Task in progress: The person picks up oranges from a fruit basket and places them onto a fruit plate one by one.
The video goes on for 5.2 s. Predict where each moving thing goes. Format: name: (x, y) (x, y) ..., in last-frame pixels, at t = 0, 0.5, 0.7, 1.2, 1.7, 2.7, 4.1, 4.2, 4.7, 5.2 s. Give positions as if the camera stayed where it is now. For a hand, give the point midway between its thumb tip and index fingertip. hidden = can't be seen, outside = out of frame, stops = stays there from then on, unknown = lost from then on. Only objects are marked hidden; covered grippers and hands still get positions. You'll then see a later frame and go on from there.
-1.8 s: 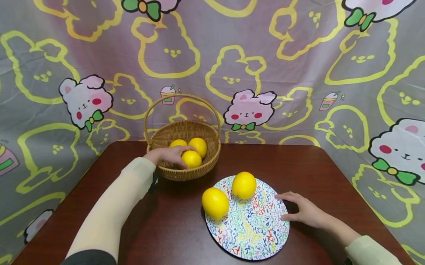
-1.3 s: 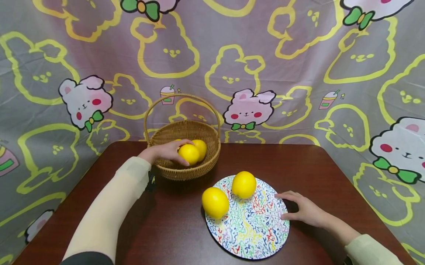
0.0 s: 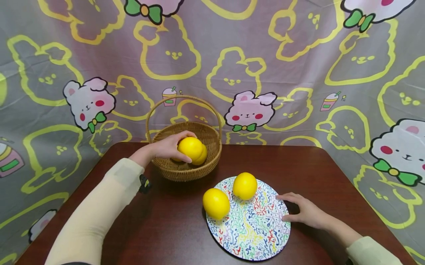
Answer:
yellow orange: (190, 149) (200, 153) (205, 157) (218, 168) (231, 177) (246, 207) (246, 216) stops
left hand: (194, 149) (203, 154) (209, 158) (221, 170) (235, 181) (249, 210) (249, 218) (249, 218) (248, 217) (246, 212)

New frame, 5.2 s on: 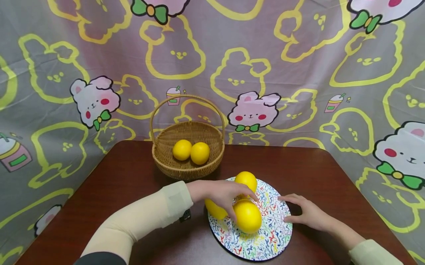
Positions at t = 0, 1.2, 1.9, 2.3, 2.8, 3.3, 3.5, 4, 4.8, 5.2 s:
left hand: (248, 212) (218, 172) (202, 149) (201, 146) (201, 147) (201, 150) (202, 151) (202, 153) (202, 162) (202, 159)

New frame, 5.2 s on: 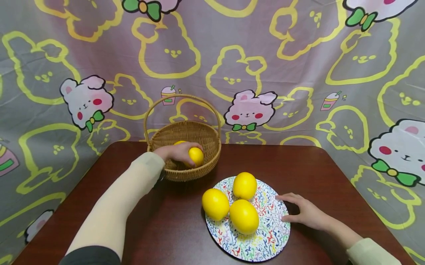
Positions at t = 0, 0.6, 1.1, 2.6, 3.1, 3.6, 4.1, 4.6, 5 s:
yellow orange: (195, 156) (194, 154) (196, 150) (222, 164) (237, 170) (255, 179) (267, 192) (270, 201) (269, 203)
left hand: (198, 159) (198, 157) (201, 152) (227, 167) (243, 174) (260, 184) (271, 196) (274, 207) (273, 209)

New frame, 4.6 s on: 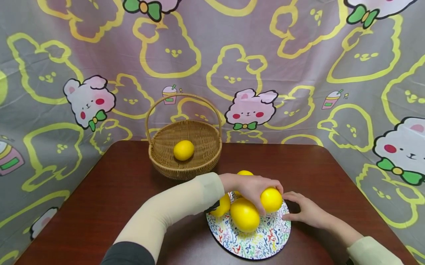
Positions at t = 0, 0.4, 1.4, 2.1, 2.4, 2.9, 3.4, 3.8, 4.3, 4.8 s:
left hand: (274, 205) (273, 207) (269, 202) (263, 195) (258, 194) (244, 187) (227, 168) (210, 151) (192, 143) (187, 146)

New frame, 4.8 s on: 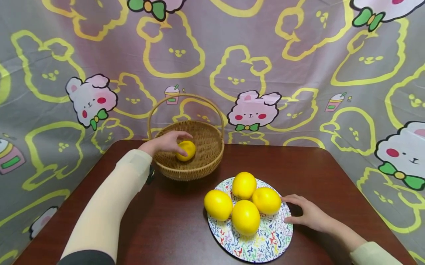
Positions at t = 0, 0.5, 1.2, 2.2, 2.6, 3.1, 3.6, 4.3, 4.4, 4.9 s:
yellow orange: (186, 151) (186, 151) (188, 156) (190, 161) (192, 154) (189, 151) (190, 149) (188, 159) (191, 164) (205, 192)
left hand: (189, 146) (190, 150) (191, 154) (192, 162) (193, 156) (192, 151) (192, 149) (193, 161) (195, 166) (210, 194)

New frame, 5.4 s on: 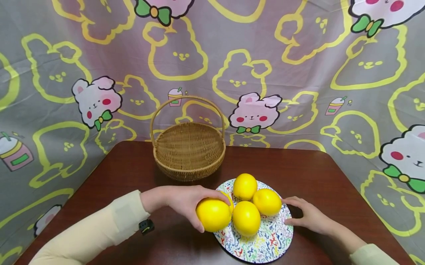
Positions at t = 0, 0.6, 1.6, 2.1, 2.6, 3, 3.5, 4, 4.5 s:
yellow orange: (213, 214) (217, 225) (225, 228) stops
left hand: (217, 218) (220, 229) (227, 231) (229, 227) (227, 226) (226, 226) (226, 225) (224, 223) unknown

